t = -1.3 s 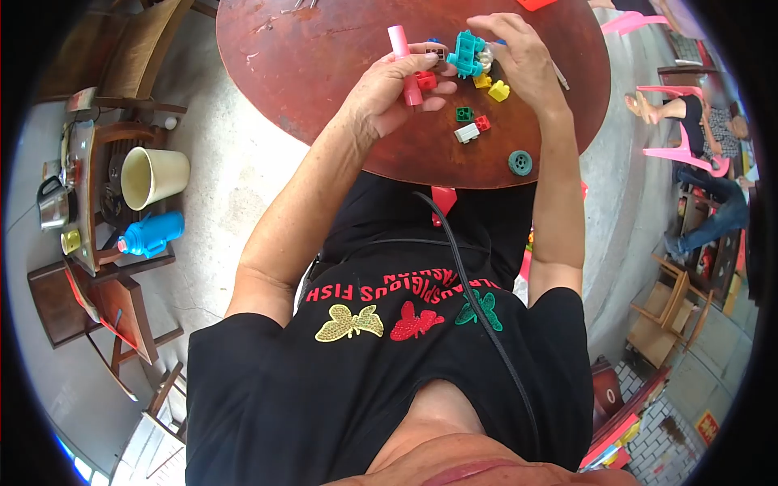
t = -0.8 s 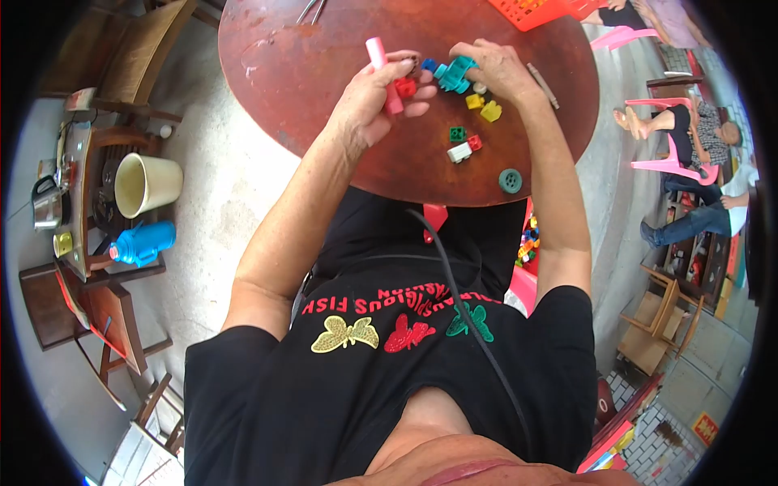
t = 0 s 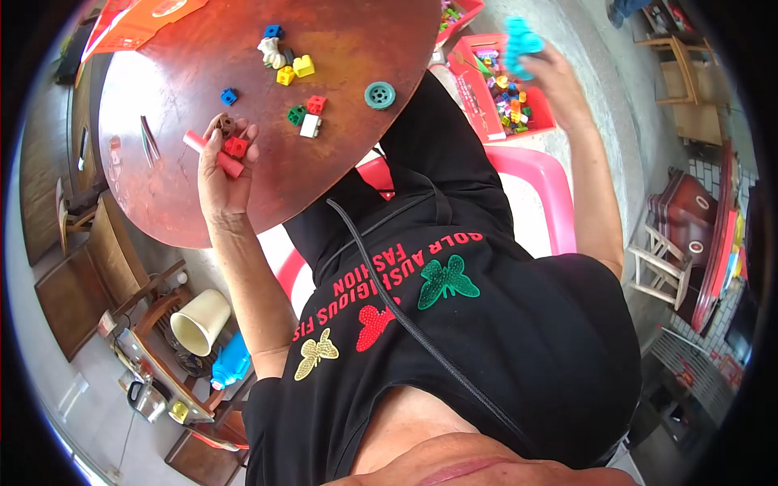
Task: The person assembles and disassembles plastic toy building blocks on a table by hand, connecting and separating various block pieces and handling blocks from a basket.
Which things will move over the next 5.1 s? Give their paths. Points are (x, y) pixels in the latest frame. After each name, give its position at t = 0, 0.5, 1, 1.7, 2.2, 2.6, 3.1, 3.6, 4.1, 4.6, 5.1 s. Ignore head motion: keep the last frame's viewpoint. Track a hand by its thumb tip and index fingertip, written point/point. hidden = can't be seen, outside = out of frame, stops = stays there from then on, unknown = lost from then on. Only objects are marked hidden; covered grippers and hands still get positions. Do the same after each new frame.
pink tube: (213, 153) (218, 157) (216, 155) (221, 152) (236, 133) (237, 126) (240, 133) (238, 133) (240, 119) (248, 118) (247, 112)
teal toy car base block: (521, 47) (518, 132) (528, 97) (534, 90) outside (351, 6) (322, 15) stops
small red block: (236, 147) (236, 153) (229, 150) (233, 148) (246, 135) (245, 130) (247, 133) (244, 133) hidden hidden hidden
left hand: (215, 134)/(225, 117) (211, 136)/(223, 119) (206, 141)/(210, 121) (211, 143)/(210, 127) (219, 141)/(216, 125) (216, 141)/(209, 129) (216, 138)/(211, 124) (209, 142)/(206, 127) (208, 142)/(203, 129) (215, 140)/(214, 120) (219, 140)/(215, 122)
right hand: (521, 59)/(512, 42) (522, 136)/(520, 135) (536, 98)/(527, 101) (532, 97)/(525, 93) (384, 11)/outside (111, 199)/(86, 227) (122, 399)/(118, 418) (133, 423)/(127, 439) (128, 357)/(103, 368) (215, 152)/(173, 146) (229, 174)/(188, 163)

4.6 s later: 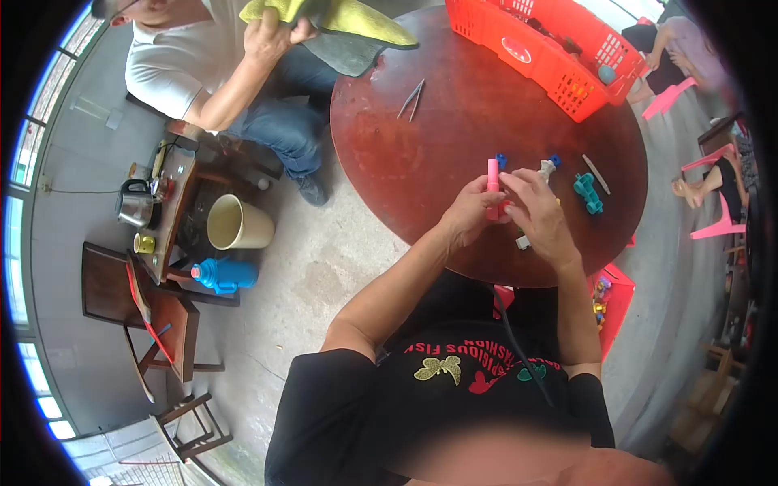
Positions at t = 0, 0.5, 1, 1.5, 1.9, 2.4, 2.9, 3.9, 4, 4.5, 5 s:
pink tube: (494, 188) (496, 185) (506, 183) (528, 202) (550, 177) (550, 191) (575, 170) (571, 138) stops
small red block: hidden hidden hidden hidden hidden hidden (487, 185) (525, 171) stops
left hand: (503, 194)/(510, 180) (506, 197)/(508, 182) (512, 200)/(515, 193) (516, 226)/(522, 213) (514, 212)/(516, 190) (499, 200)/(492, 179) (492, 196)/(486, 165) (363, 263)/(360, 264) (372, 262)/(364, 261) (358, 284)/(347, 271) (367, 415)/(354, 403)
right hand: (515, 209)/(510, 176) (505, 228)/(502, 194) (513, 218)/(519, 182) (538, 201)/(542, 194) (567, 197)/(571, 195) (573, 202)/(570, 198) (588, 179)/(592, 175) (630, 145)/(630, 135) (619, 138)/(619, 129) (610, 146)/(616, 134) (612, 155)/(613, 133)

